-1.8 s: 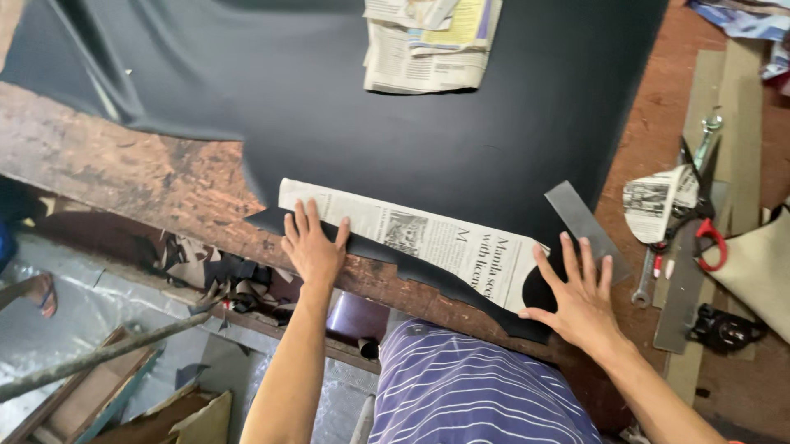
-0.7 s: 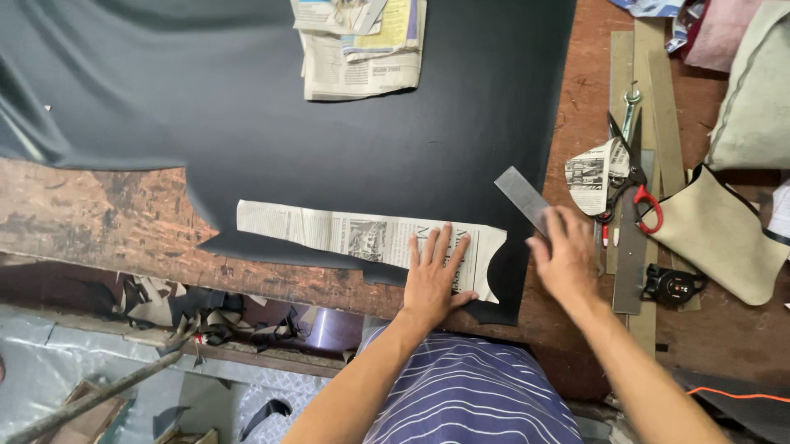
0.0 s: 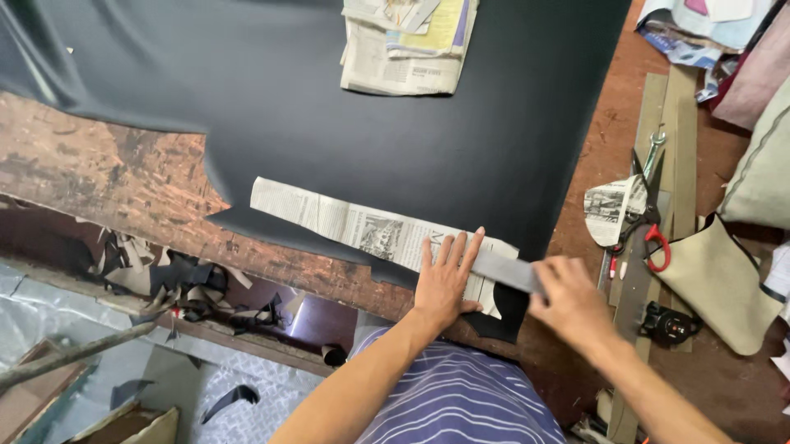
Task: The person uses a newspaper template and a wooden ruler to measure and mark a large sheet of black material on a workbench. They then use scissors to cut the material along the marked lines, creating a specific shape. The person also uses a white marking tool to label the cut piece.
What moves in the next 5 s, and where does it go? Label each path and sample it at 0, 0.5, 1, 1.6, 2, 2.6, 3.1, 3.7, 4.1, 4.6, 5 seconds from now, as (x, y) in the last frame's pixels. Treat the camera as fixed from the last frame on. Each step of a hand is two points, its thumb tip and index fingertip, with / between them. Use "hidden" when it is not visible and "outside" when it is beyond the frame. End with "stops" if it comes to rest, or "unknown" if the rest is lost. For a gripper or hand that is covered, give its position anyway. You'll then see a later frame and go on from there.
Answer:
short flat metal bar: (516, 274) (451, 254) (466, 250) stops
silver ratchet wrench: (615, 271) (615, 271) (604, 258) (516, 306) (332, 204) (328, 202) (314, 209) stops
long wooden ruler: (667, 234) (667, 234) (667, 234) (667, 234) (667, 234) (667, 234) (667, 234) (715, 310) (781, 324) outside (785, 316)
left hand: (481, 310)/(480, 228) (484, 310)/(477, 233) (350, 223)/(332, 195) (267, 210)/(272, 184) (249, 206)/(280, 190) (247, 204)/(275, 186) (298, 203)/(304, 173) (615, 276)/(631, 245) (673, 268)/(695, 228) (670, 242)/(687, 210) (713, 239)/(707, 244)
right hand: (537, 297)/(537, 266) (493, 267)/(498, 250) (590, 278)/(608, 264) (512, 333)/(522, 310) (358, 217)/(346, 202) (352, 211)/(344, 200) (628, 339)/(640, 334) (624, 406)/(644, 410) (696, 439)/(706, 433) outside outside

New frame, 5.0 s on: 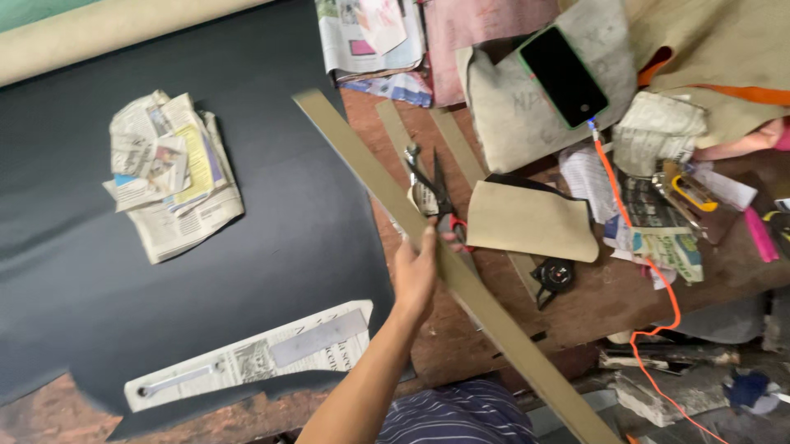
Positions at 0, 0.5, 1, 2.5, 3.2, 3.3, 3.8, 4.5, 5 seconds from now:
long wooden ruler: (454, 274) (182, 341) (172, 329) (123, 330) (142, 326) (140, 326) (153, 323) (146, 332) (114, 352)
red marking pen with white tip: hidden hidden (407, 260) (392, 240) (406, 231) (404, 231) (400, 230) (247, 282) (180, 314)
left hand: (426, 227)/(440, 225) (130, 364)/(133, 359) (72, 388)/(49, 372) (63, 380)/(41, 357) (62, 378)/(39, 358) (63, 377)/(41, 357) (66, 378)/(46, 356) (76, 372)/(42, 364) (84, 381)/(25, 376)
right hand: (617, 389)/(619, 386) (352, 293)/(352, 282) (400, 273)/(406, 264) (376, 239)/(383, 236) (392, 234)/(401, 230) (390, 235)/(399, 231) (389, 234)/(397, 230) (241, 285)/(246, 281) (174, 314)/(170, 311)

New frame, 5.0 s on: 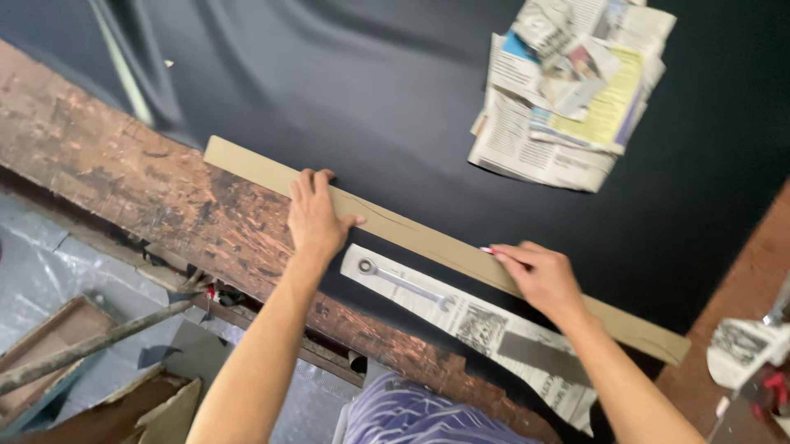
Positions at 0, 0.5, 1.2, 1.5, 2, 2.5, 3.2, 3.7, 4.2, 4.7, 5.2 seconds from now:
long wooden ruler: (438, 247) (408, 241) (450, 245) (461, 219) (457, 165) stops
red marking pen with white tip: (496, 253) (409, 223) (747, 378) (715, 410) (707, 382) (707, 383) (707, 383) (707, 383) hidden hidden hidden
red and black handled scissors: (768, 380) (768, 380) (768, 380) (768, 380) (768, 380) outside hidden hidden (338, 391) (328, 380) (326, 375)
left hand: (363, 220)/(331, 176) (362, 224)/(327, 172) (441, 270)/(437, 228) (453, 232)/(458, 198) (448, 185)/(454, 157) (332, 254)/(330, 238) (351, 262)/(363, 245) (344, 273)/(363, 252) (319, 287)/(355, 252) (307, 291)/(347, 257) (304, 293)/(343, 254)
right hand: (501, 255)/(494, 244) (415, 228)/(413, 222) (750, 394)/(770, 369) (715, 421)/(723, 406) (717, 394)/(720, 399) (769, 387)/outside (716, 427)/(733, 419) outside (309, 426)/(320, 409) (287, 403)/(310, 388) (283, 396)/(306, 382)

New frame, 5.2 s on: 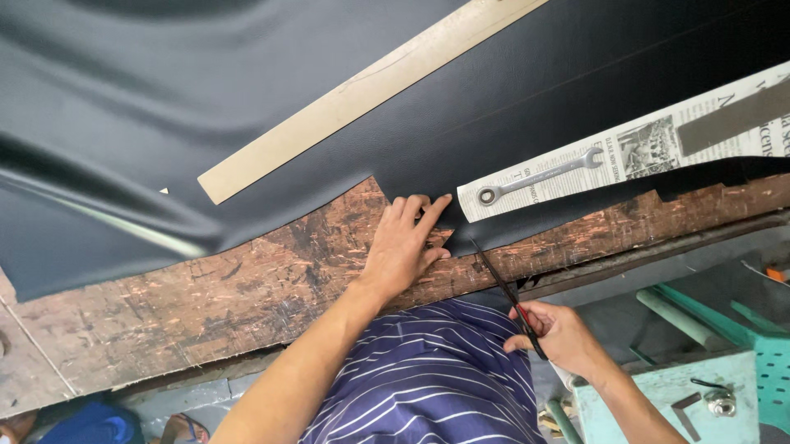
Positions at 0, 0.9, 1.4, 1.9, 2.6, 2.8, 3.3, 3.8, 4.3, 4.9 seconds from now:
red and black handled scissors: (515, 303) (510, 299) (506, 295) (497, 285) (487, 270) (480, 264) (470, 240) (462, 219) (482, 274) (394, 304)
left hand: (447, 258)/(447, 196) (448, 254)/(437, 212) (450, 254)/(439, 213) (449, 254)/(438, 212) (451, 253)/(439, 212) (450, 254)/(439, 213) (449, 253)/(438, 214) (445, 255)/(438, 214) (328, 172)/(328, 118) (433, 198)/(468, 192)
right hand: (504, 347)/(507, 322) (497, 339)/(505, 320) (495, 336)/(503, 319) (482, 324)/(491, 308) (470, 308)/(478, 296) (464, 300)/(473, 288) (454, 283)/(464, 269) (444, 260)/(453, 246) (474, 320)/(479, 307) (361, 331)/(369, 317)

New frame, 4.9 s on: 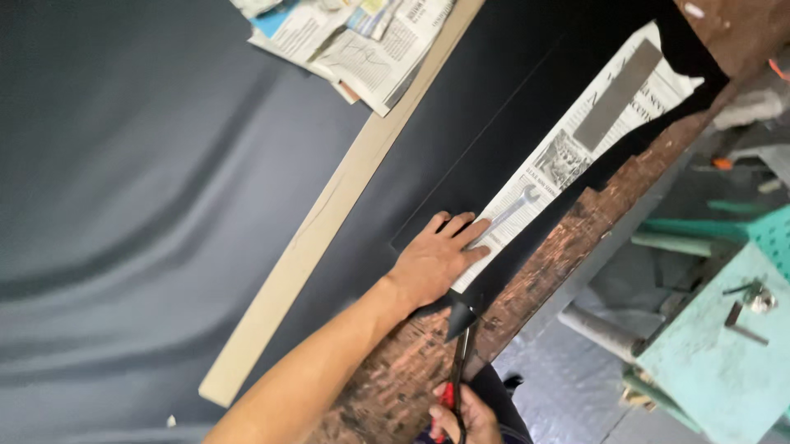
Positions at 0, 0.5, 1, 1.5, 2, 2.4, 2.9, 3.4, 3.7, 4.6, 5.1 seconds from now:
red and black handled scissors: (457, 372) (441, 360) (437, 355) (432, 353) (436, 351) (441, 342) (451, 331) (437, 340) (433, 339) (424, 342) (429, 333)
left hand: (454, 268)/(484, 249) (460, 285)/(493, 249) (456, 285)/(491, 248) (454, 283)/(489, 245) (455, 282)/(493, 245) (453, 282)/(492, 244) (450, 286)/(490, 247) (447, 285)/(486, 244) (444, 285)/(483, 244) stops
right hand: (435, 410)/(437, 391) (407, 377)/(409, 375) (400, 373)/(403, 374) (395, 367)/(398, 370) (398, 365)/(402, 370) (402, 355)/(407, 359) (412, 346)/(416, 350) (398, 355)/(405, 358) (394, 355)/(403, 359) (386, 355)/(392, 359) (389, 343)/(393, 348)

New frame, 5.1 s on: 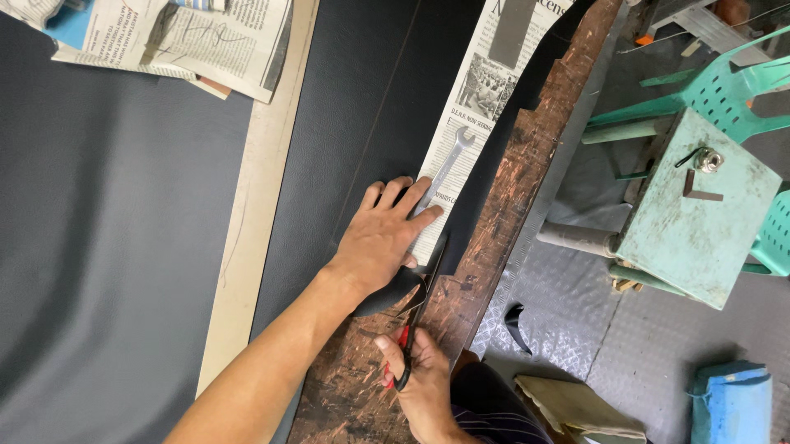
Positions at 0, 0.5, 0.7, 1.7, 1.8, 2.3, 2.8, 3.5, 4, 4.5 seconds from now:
red and black handled scissors: (417, 314) (426, 290) (427, 286) (440, 256) (445, 243) (451, 226) (460, 207) (454, 213) (452, 205) (458, 190)
left hand: (412, 262)/(439, 207) (414, 263)/(440, 201) (414, 262)/(441, 200) (412, 247)/(442, 199) (416, 246)/(442, 199) (412, 243)/(440, 198) (406, 248)/(443, 195) (456, 142)/(476, 118) (477, 110)/(496, 93) (475, 111)/(498, 88)
right hand: (380, 341)/(386, 342) (389, 319)/(393, 320) (392, 317)/(396, 317) (411, 278)/(409, 277) (415, 268)/(413, 271) (423, 248)/(421, 253) (430, 226)/(426, 234) (419, 228)/(420, 237) (418, 218)/(422, 228) (424, 201)/(426, 214)

